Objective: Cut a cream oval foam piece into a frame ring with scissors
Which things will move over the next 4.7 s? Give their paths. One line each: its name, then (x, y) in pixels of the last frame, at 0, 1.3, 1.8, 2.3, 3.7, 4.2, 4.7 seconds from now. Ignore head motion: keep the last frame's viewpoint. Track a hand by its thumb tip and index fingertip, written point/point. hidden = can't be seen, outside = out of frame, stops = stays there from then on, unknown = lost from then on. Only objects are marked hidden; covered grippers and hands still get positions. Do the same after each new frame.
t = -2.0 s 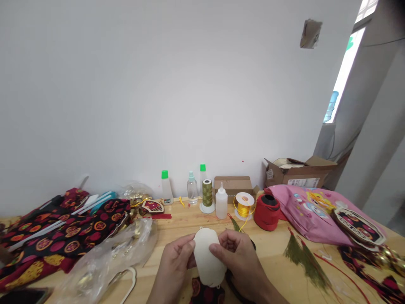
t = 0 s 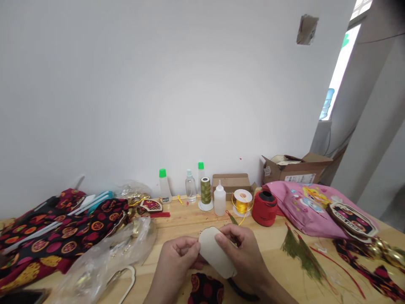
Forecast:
cream oval piece: (217, 252) (213, 264) (215, 263) (216, 261) (204, 264) (200, 254) (196, 244)
left hand: (207, 242)/(209, 247) (202, 241)/(204, 246) (203, 243)/(207, 244) (194, 232)/(196, 233) (202, 240)/(204, 246) unknown
right hand: (217, 234)/(216, 242) (210, 245)/(212, 255) (212, 243)/(214, 252) (213, 241)/(217, 248) (211, 252)/(203, 261) unknown

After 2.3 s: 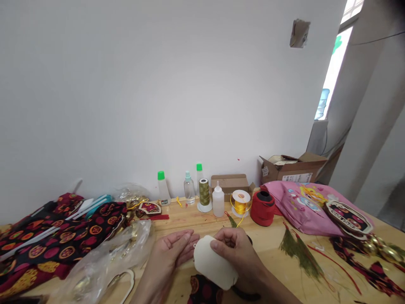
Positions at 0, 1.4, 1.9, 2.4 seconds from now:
cream oval piece: (215, 262) (203, 265) (199, 255) (195, 245)
left hand: (192, 234)/(195, 235) (201, 241)/(203, 248) unknown
right hand: (211, 242)/(215, 249) (210, 253)/(202, 262) unknown

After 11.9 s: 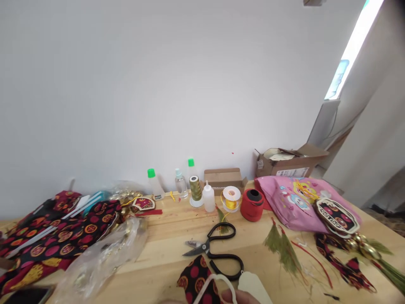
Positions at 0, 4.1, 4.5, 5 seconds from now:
black-handled scissors: (214, 250) (218, 230) (217, 229) (219, 219)

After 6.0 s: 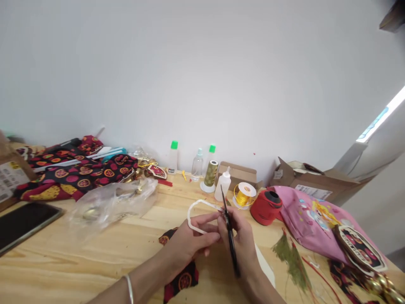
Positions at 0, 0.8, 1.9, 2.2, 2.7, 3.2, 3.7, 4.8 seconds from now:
cream frame ring: (204, 217) (191, 206) (186, 209) (186, 206) stops
black-handled scissors: (230, 230) (228, 228) (224, 235) (225, 233) (223, 233) (221, 232) (220, 229) (220, 228)
left hand: (221, 236)/(225, 214) (210, 219)/(213, 216) (205, 218)/(203, 234) (205, 218)/(204, 231) (203, 217)/(200, 233) (203, 216)/(198, 234) (201, 214)/(195, 232) (201, 216)/(196, 231)
right hand: (221, 220)/(218, 212) (220, 227)/(220, 212) (222, 228)/(217, 216) (221, 228)/(218, 215) (221, 230)/(215, 221) stops

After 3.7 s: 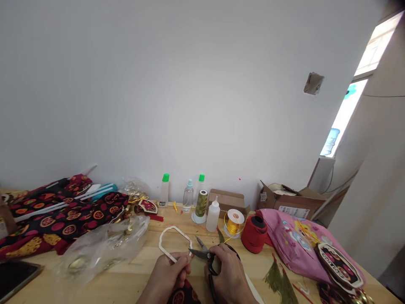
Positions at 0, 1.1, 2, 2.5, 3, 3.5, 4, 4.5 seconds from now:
cream frame ring: (175, 245) (177, 244) (179, 244) (180, 244) (178, 242) (181, 242) (183, 242) (187, 245)
black-handled scissors: (213, 265) (214, 264) (215, 265) (215, 266) (211, 270) (213, 266) (215, 266) (224, 261)
left hand: (194, 251)/(189, 272) (194, 252)/(189, 271) (196, 253)/(188, 271) (196, 252)/(190, 271) (196, 252)/(189, 273) (197, 252)/(190, 274) (198, 255)/(195, 273) (201, 256)/(194, 279)
right hand: (214, 268)/(207, 259) (212, 267)/(208, 258) (214, 269)/(208, 258) (214, 270)/(208, 258) (216, 270)/(209, 258) (215, 271)/(208, 258) (217, 269)/(210, 256) (216, 259)/(212, 247)

